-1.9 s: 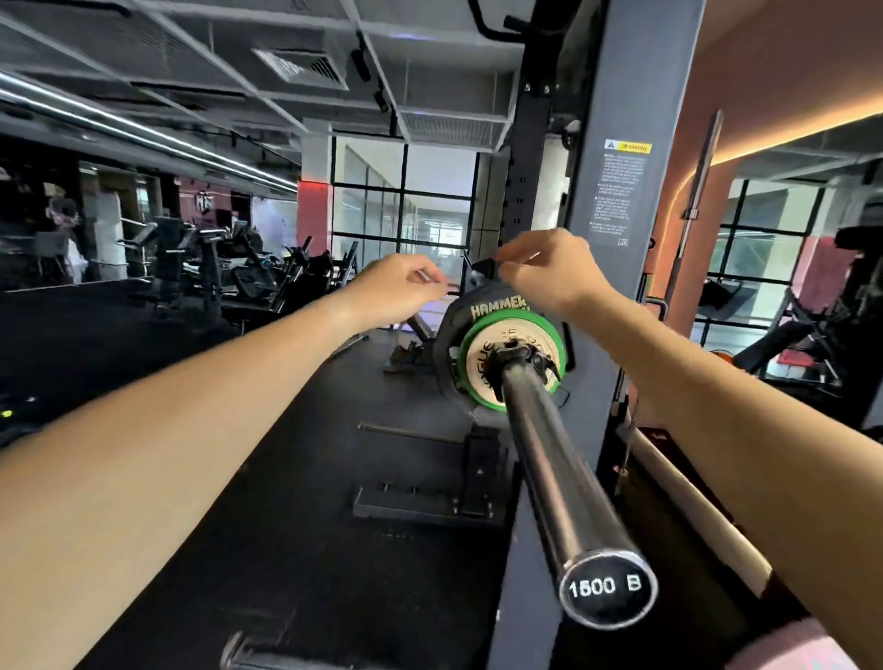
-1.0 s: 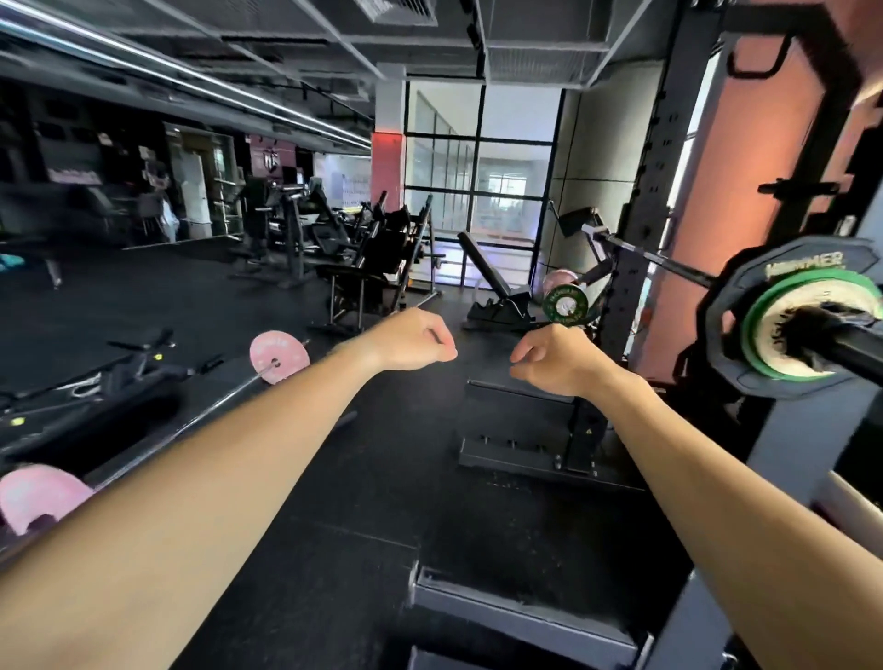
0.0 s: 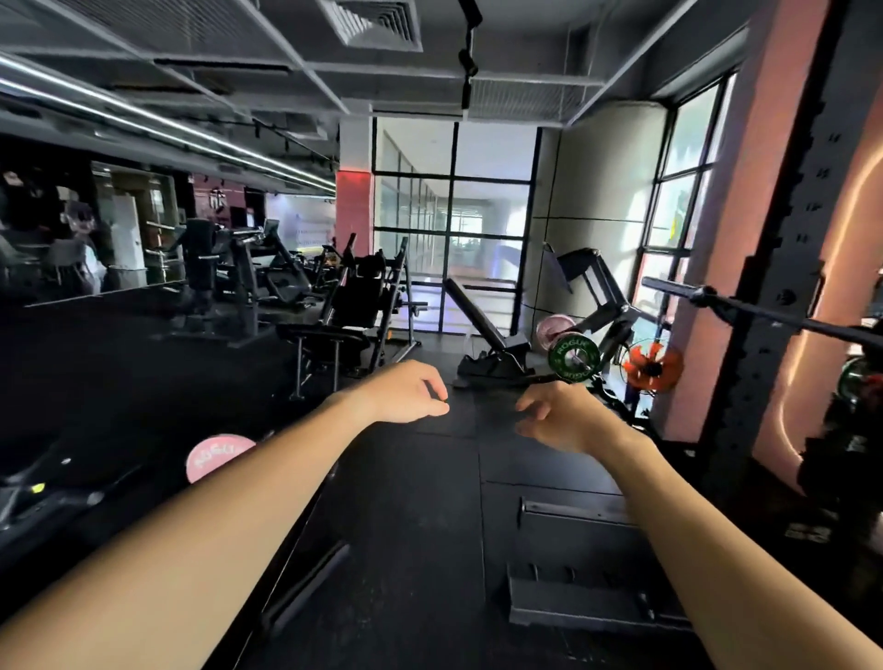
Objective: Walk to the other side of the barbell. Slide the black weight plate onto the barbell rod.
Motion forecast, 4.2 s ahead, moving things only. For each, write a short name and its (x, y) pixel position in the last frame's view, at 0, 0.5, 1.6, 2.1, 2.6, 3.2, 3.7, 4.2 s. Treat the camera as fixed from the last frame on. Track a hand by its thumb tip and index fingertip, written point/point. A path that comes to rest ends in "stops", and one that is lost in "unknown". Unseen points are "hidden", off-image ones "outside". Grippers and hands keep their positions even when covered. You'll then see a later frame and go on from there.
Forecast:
left hand: (448, 400)/(447, 397) (458, 331)/(457, 330) (514, 295)/(514, 296) (554, 285)/(554, 285) (607, 288)/(608, 288) (700, 294)/(702, 294) (778, 308)/(779, 308) (846, 314)/(847, 313)
right hand: (519, 423)/(516, 415) (497, 348)/(500, 344) (531, 304)/(534, 303) (567, 293)/(570, 292) (618, 291)/(621, 291) (705, 295)/(709, 295) (774, 309)/(779, 310) (822, 321)/(828, 319)

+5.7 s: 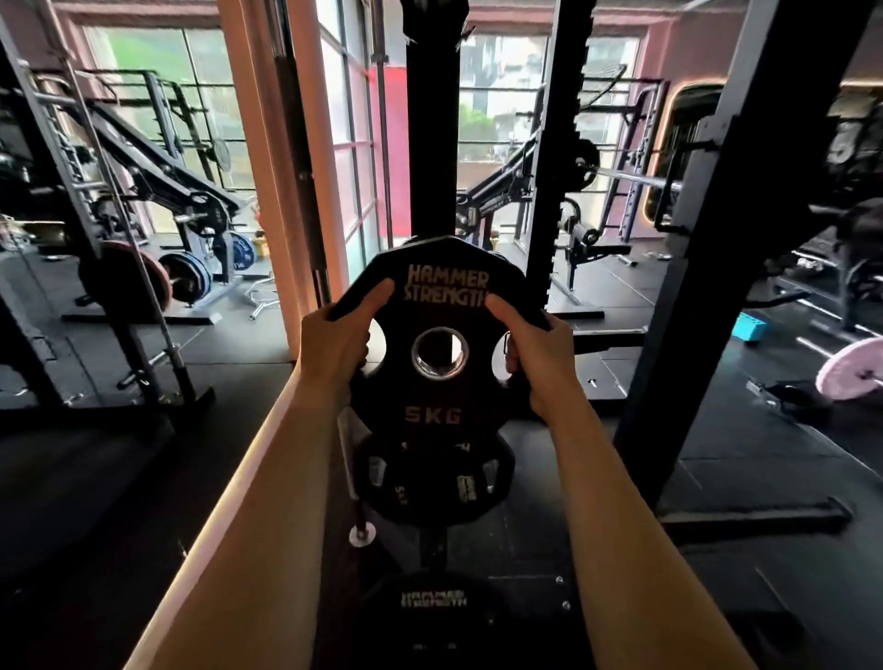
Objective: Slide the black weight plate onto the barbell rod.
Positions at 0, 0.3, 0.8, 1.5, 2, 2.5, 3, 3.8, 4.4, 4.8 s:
black 5 kg weight plate: (440, 351) (495, 364) outside outside outside outside outside (858, 236) (846, 229) (846, 229)
left hand: (393, 287)/(373, 329) (447, 281)/(414, 328) outside/(783, 405) outside outside outside outside outside/(874, 201) outside outside
right hand: (485, 302)/(508, 330) (564, 308)/(588, 345) outside unknown

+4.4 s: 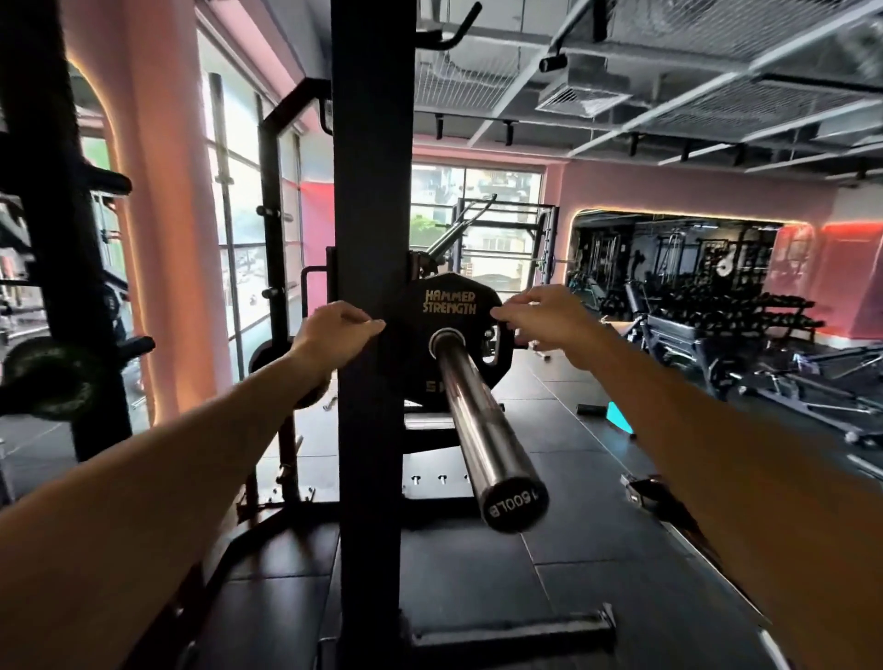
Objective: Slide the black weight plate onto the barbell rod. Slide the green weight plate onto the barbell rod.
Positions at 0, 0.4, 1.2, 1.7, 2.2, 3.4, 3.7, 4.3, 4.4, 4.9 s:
green weight plate: (50, 378) (50, 378) (50, 378) (50, 378) (51, 376) outside outside outside (66, 629) (508, 598)
left hand: (385, 321)/(372, 327) (303, 331)/(289, 341) outside outside outside outside outside outside outside (448, 508)/(428, 492)
right hand: (491, 312)/(502, 317) (399, 307)/(408, 311) outside outside (56, 364)/(70, 361) outside outside outside outside/(41, 587) (610, 538)/(597, 548)

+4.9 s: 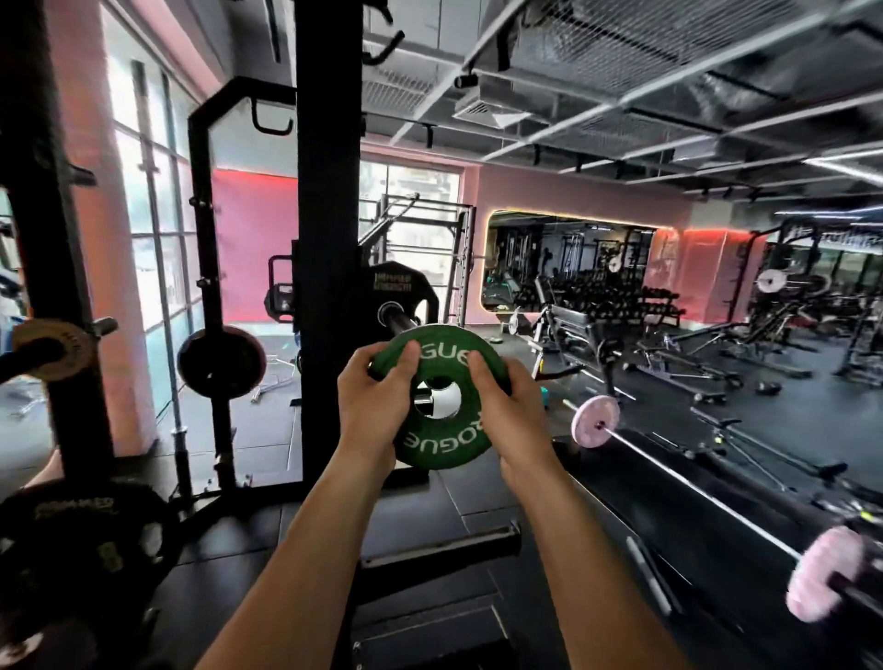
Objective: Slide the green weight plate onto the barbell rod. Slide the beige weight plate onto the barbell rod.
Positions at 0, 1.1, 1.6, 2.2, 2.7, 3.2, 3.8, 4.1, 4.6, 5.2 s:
green weight plate: (439, 397) (429, 354) (414, 336) (400, 321) (395, 314) stops
left hand: (416, 346)/(405, 346) (409, 326)/(401, 328) (392, 322)/(388, 307) (380, 312)/(373, 302) (378, 305)/(370, 299) (376, 311)/(359, 301) (367, 296)/(362, 296) (337, 267)/(330, 276) (113, 310)/(102, 326) outside
right hand: (474, 352)/(472, 361) (448, 330)/(453, 332) (433, 317)/(432, 319) (415, 304)/(415, 304) (413, 300)/(414, 299) (413, 308)/(426, 304) (411, 294)/(417, 293) (375, 260)/(380, 266) (172, 314)/(186, 316) outside/(16, 334)

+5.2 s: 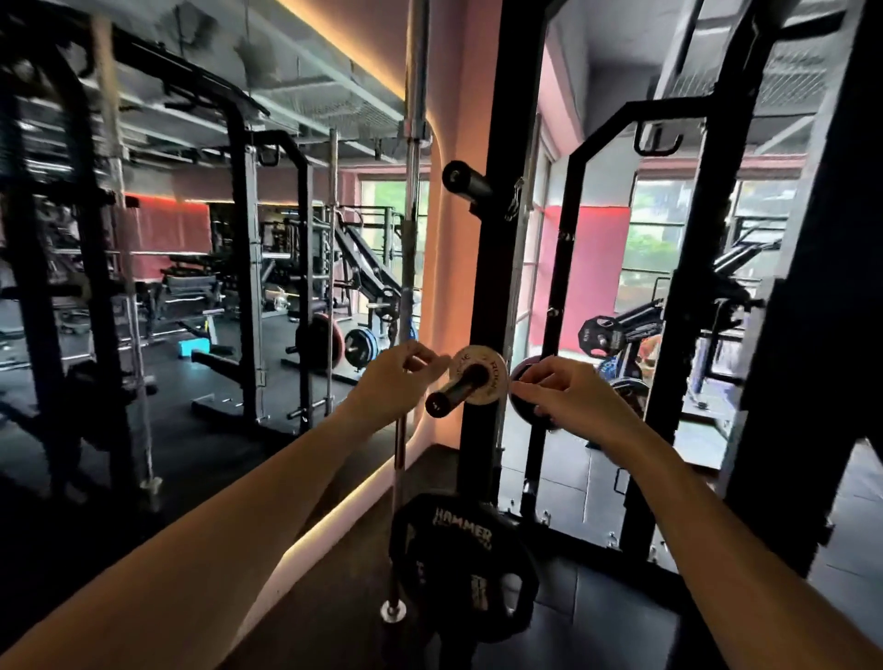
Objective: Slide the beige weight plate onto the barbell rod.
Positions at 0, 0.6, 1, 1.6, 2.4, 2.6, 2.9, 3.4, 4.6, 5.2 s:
beige weight plate: (477, 374) (478, 376) (487, 384) (462, 401) (475, 451) (571, 490) outside outside outside outside
left hand: (447, 355)/(440, 367) (457, 347)/(451, 345) (470, 359)/(465, 360) (448, 377)/(442, 379) (452, 418)/(458, 405) (552, 450)/(560, 436) outside unknown
right hand: (507, 383)/(516, 382) (488, 351)/(497, 354) (484, 361)/(496, 359) (463, 374)/(466, 378) (493, 431)/(492, 429) (618, 469)/(614, 466) outside unknown

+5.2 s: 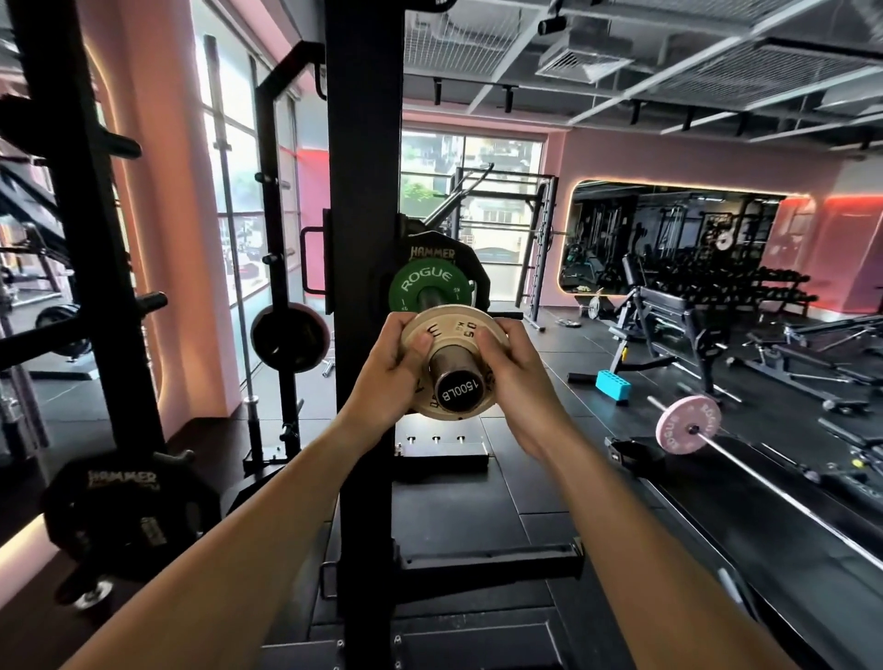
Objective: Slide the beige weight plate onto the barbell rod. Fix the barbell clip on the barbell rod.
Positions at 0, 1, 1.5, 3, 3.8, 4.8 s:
beige weight plate: (454, 362) (435, 305) (432, 296) (228, 287) hidden hidden
black barbell clip: (37, 125) (37, 125) (37, 125) (37, 125) (37, 125) outside
left hand: (426, 334)/(430, 330) (416, 295)/(408, 288) (414, 296)/(398, 292) outside outside outside
right hand: (476, 327)/(472, 326) (449, 288)/(454, 299) (449, 293)/(466, 293) outside (48, 162)/(52, 150) outside

